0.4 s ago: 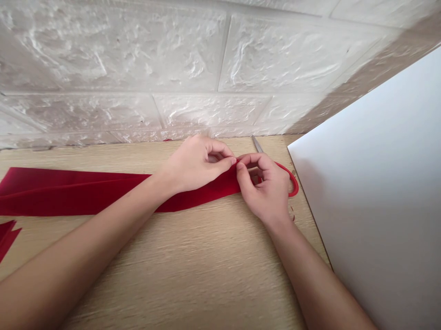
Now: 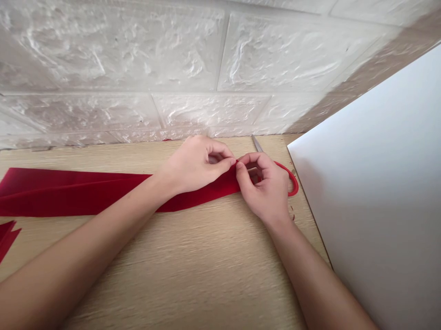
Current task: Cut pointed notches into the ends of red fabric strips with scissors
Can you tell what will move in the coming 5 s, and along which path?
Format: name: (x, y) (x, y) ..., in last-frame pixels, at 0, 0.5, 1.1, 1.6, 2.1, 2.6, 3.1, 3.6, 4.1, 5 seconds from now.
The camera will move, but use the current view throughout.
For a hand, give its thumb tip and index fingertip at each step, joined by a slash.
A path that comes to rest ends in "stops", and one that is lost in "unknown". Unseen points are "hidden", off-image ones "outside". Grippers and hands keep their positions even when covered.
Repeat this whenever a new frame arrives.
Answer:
left hand: (233, 162)/(237, 170) (236, 170)/(240, 173) (236, 166)/(236, 173) (234, 160)/(234, 166) (231, 158)/(232, 164) (233, 163)/(235, 169) (233, 159)/(234, 165) (229, 153)/(228, 157) (226, 150)/(226, 155) (222, 149)/(223, 153)

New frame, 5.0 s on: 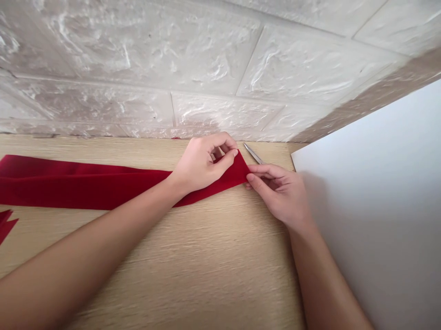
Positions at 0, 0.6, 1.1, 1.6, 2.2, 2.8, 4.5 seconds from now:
long red fabric strip: (130, 185) (131, 187) (131, 187) (130, 186) (131, 187) (121, 182) (127, 186)
left hand: (234, 152)/(235, 157) (236, 155)/(237, 160) (241, 161)/(244, 166) (241, 162)/(245, 167) (241, 161)/(244, 165) (224, 162)/(218, 165) (114, 150)/(99, 164)
right hand: (246, 176)/(242, 170) (254, 163)/(245, 180) (264, 155)/(247, 173) (240, 160)/(243, 180) (242, 161)/(251, 183) (239, 161)/(240, 176) (239, 166)/(244, 180)

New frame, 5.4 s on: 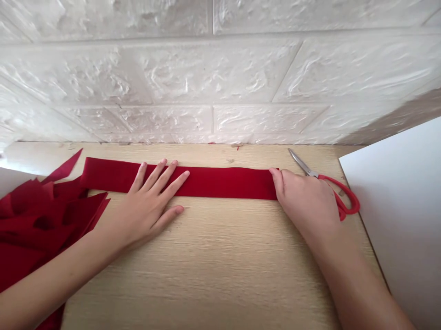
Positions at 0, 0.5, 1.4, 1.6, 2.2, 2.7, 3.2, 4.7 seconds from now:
long red fabric strip: (187, 182) (184, 181) (184, 180) (182, 180) (187, 179) (186, 178) (183, 179) (192, 175)
left hand: (180, 205)/(188, 172) (179, 202)/(183, 167) (146, 176)/(141, 154) (144, 177)/(139, 152) (145, 174)/(140, 151) (138, 165)/(132, 145) (143, 172)/(144, 125) (146, 166)/(146, 151)
right hand: (275, 173)/(281, 186) (275, 168)/(283, 189) (276, 171)/(282, 188) (276, 170)/(282, 188) (283, 170)/(291, 192) (285, 172)/(291, 193) (284, 174)/(292, 191) (287, 172)/(292, 188)

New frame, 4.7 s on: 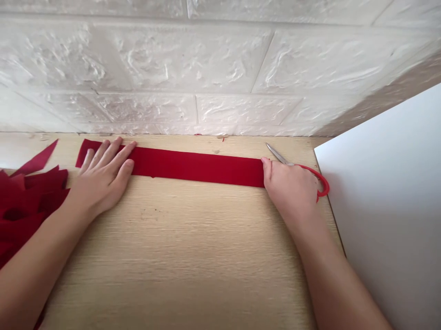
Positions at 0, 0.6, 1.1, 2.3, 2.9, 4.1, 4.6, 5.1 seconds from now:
left hand: (130, 157)/(130, 142) (128, 156)/(112, 136) (125, 150)/(114, 137) (120, 142)/(115, 153) (108, 149)/(109, 153) (100, 138)/(91, 142) (89, 133)/(92, 144) (102, 149)/(102, 152)

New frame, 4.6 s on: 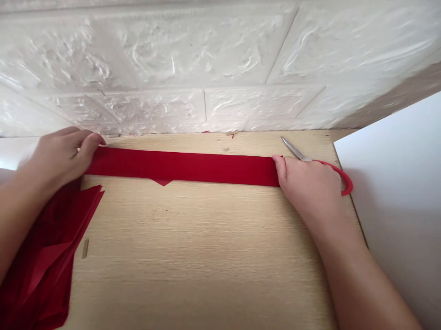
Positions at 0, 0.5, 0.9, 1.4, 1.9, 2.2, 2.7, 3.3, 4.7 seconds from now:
left hand: (100, 136)/(103, 146) (113, 151)/(113, 154) (112, 150)/(109, 151) (112, 150)/(110, 151) (111, 151)/(105, 148) (104, 150)/(106, 150) (100, 146)/(105, 149) stops

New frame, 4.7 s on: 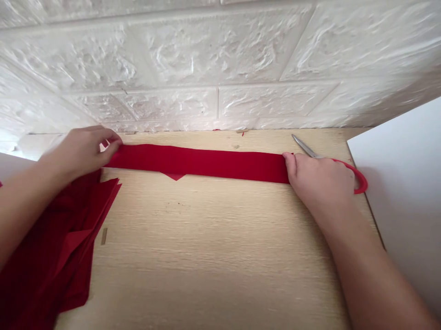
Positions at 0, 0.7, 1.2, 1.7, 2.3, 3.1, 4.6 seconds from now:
long red fabric strip: (198, 162) (198, 162) (196, 161) (195, 159) (190, 160) (196, 154) (190, 160)
left hand: (119, 142)/(119, 143) (190, 180)/(190, 147) (148, 153)/(143, 138) (148, 151)/(132, 135) (155, 142)/(145, 113) (288, 153)/(285, 162) (283, 151)/(273, 162)
right hand: (290, 157)/(297, 168) (289, 157)/(296, 169) (288, 157)/(295, 169) (291, 155)/(296, 171) (296, 149)/(299, 166) (306, 146)/(295, 169) (295, 148)/(288, 156)

